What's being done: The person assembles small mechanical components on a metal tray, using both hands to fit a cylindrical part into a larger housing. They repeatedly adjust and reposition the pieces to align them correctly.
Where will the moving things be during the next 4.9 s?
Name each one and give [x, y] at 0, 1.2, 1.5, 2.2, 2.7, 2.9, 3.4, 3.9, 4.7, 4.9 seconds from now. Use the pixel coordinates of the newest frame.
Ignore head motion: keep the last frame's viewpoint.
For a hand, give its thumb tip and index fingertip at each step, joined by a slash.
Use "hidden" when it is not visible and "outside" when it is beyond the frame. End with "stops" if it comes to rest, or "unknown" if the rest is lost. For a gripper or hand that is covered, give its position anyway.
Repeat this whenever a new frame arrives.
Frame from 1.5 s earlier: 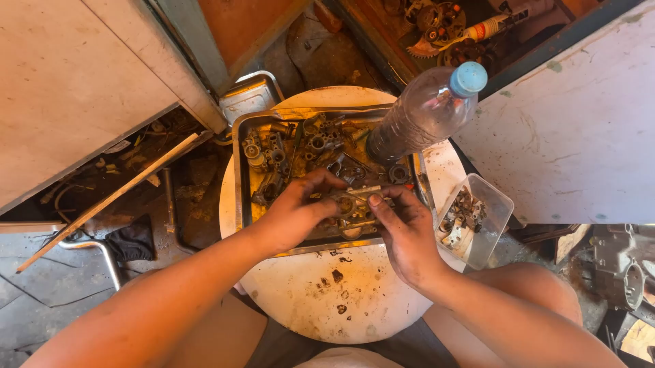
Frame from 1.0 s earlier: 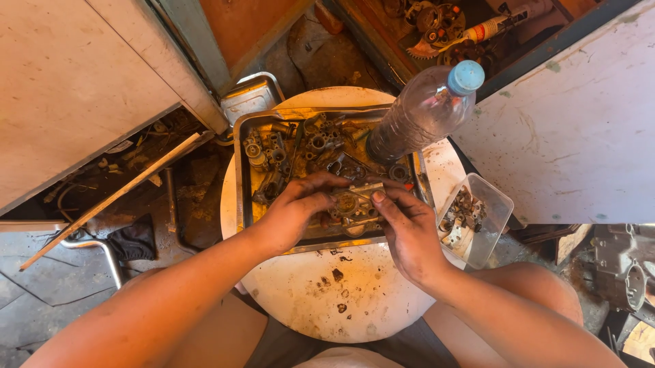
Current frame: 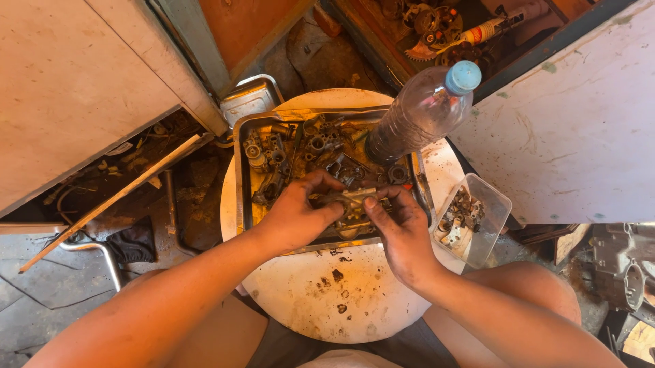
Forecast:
right hand: [369, 202]/[369, 198] [369, 202]/[374, 195] [374, 202]/[378, 202] [378, 200]/[384, 198] [371, 203]/[381, 200] [370, 203]/[381, 200] [369, 201]/[366, 202] [371, 204]/[378, 204] [373, 206]/[375, 205] [372, 206]/[367, 208]

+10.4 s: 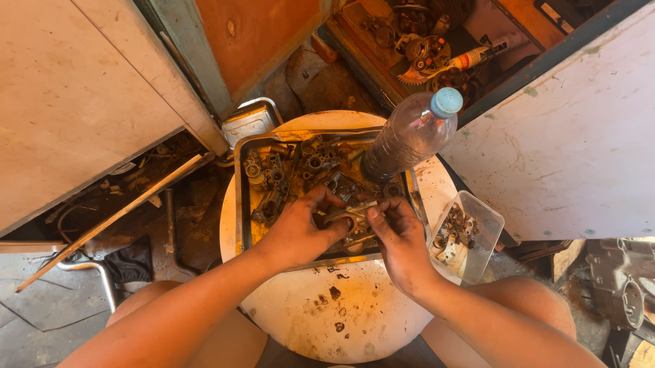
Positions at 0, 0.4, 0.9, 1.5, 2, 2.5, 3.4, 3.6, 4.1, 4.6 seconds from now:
metal carburetor housing: [354, 223] [350, 225] [348, 223] [337, 233] [336, 222] [328, 216] [353, 202] [365, 197] [374, 197] [354, 203]
left hand: [342, 227]/[341, 209] [338, 227]/[339, 209] [333, 230]/[343, 208] [335, 258]/[336, 210] [334, 243]/[335, 199] [331, 239]/[344, 194] [351, 230]/[354, 204] [363, 230]/[367, 190] [363, 230]/[376, 190] [361, 241]/[361, 190]
right hand: [371, 212]/[376, 211] [362, 215]/[374, 212] [357, 220]/[360, 216] [335, 240]/[334, 212] [350, 240]/[348, 198] [344, 238]/[341, 204] [374, 223]/[368, 192] [380, 214]/[379, 188] [387, 211]/[388, 181] [373, 208]/[369, 192]

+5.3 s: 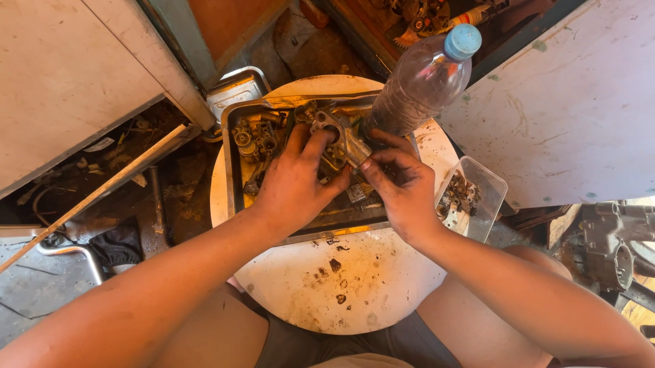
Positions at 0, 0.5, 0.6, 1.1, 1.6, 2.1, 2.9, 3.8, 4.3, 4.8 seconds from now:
metal carburetor housing: [334, 142] [341, 136] [342, 136] [322, 134] [327, 198] [322, 199] [344, 188] stops
small piece of sandpaper: hidden hidden hidden [397, 156] [384, 191] [367, 202] [360, 169] [350, 169] [363, 158] [362, 162]
left hand: [348, 169]/[333, 137] [355, 166]/[338, 137] [358, 168]/[339, 138] [332, 152]/[310, 124] [324, 225]/[323, 188] [309, 226]/[323, 195] [356, 183]/[365, 158] [344, 180]/[355, 161] stops
right hand: [364, 164]/[368, 164] [365, 165]/[361, 152] [371, 163]/[365, 155] [409, 161]/[395, 149] [403, 211]/[422, 187] [386, 218]/[401, 230] [362, 179]/[372, 168] [383, 199]/[377, 188] [382, 171]/[379, 159] [380, 172]/[377, 163]

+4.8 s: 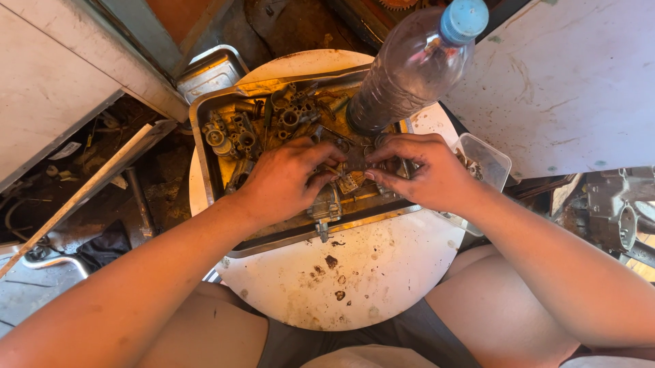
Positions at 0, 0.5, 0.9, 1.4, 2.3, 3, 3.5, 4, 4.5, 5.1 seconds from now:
metal coil spring: [357, 167] [361, 148] [357, 136] [346, 131] [368, 142] [364, 141] [363, 131] [349, 145] [355, 125] [361, 132]
small metal plunger with pin: hidden hidden hidden hidden [379, 191] [369, 192] [374, 187] [377, 174] stops
left hand: [331, 176]/[339, 157] [350, 177]/[358, 145] [337, 148]/[345, 146] [330, 149]/[347, 149] [348, 158]/[361, 152] [341, 161]/[356, 152] [336, 153]/[352, 142] [322, 140]/[336, 129] [329, 147]/[343, 134] [335, 146]/[348, 130]
right hand: [370, 173]/[366, 163] [365, 161]/[364, 148] [388, 198]/[376, 168] [389, 179]/[379, 162] [383, 194]/[384, 190] [367, 208]/[363, 186] [386, 194]/[370, 183] [391, 174]/[381, 170] stops

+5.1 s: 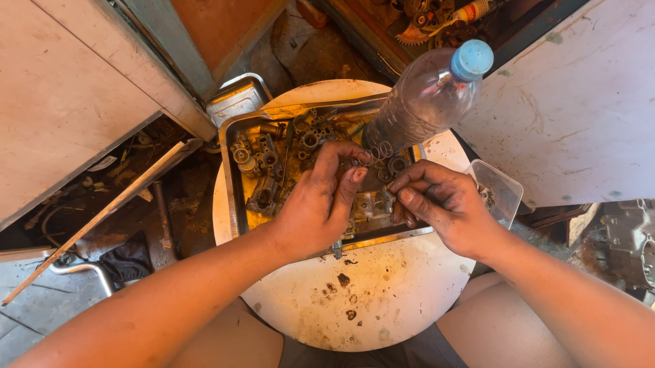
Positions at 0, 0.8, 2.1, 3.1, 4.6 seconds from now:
metal coil spring: [378, 152] [384, 164] [383, 162] [379, 164] [384, 159]
small metal plunger with pin: [389, 195] [387, 201] [387, 213] [396, 205] [386, 219]
left hand: [354, 164]/[366, 151] [361, 179]/[368, 160] [361, 177]/[370, 160] [348, 173]/[359, 159] [359, 177]/[370, 169]
right hand: [406, 192]/[393, 192] [406, 197]/[392, 198] [391, 225]/[381, 202] [404, 232]/[384, 192] [376, 241]/[381, 206]

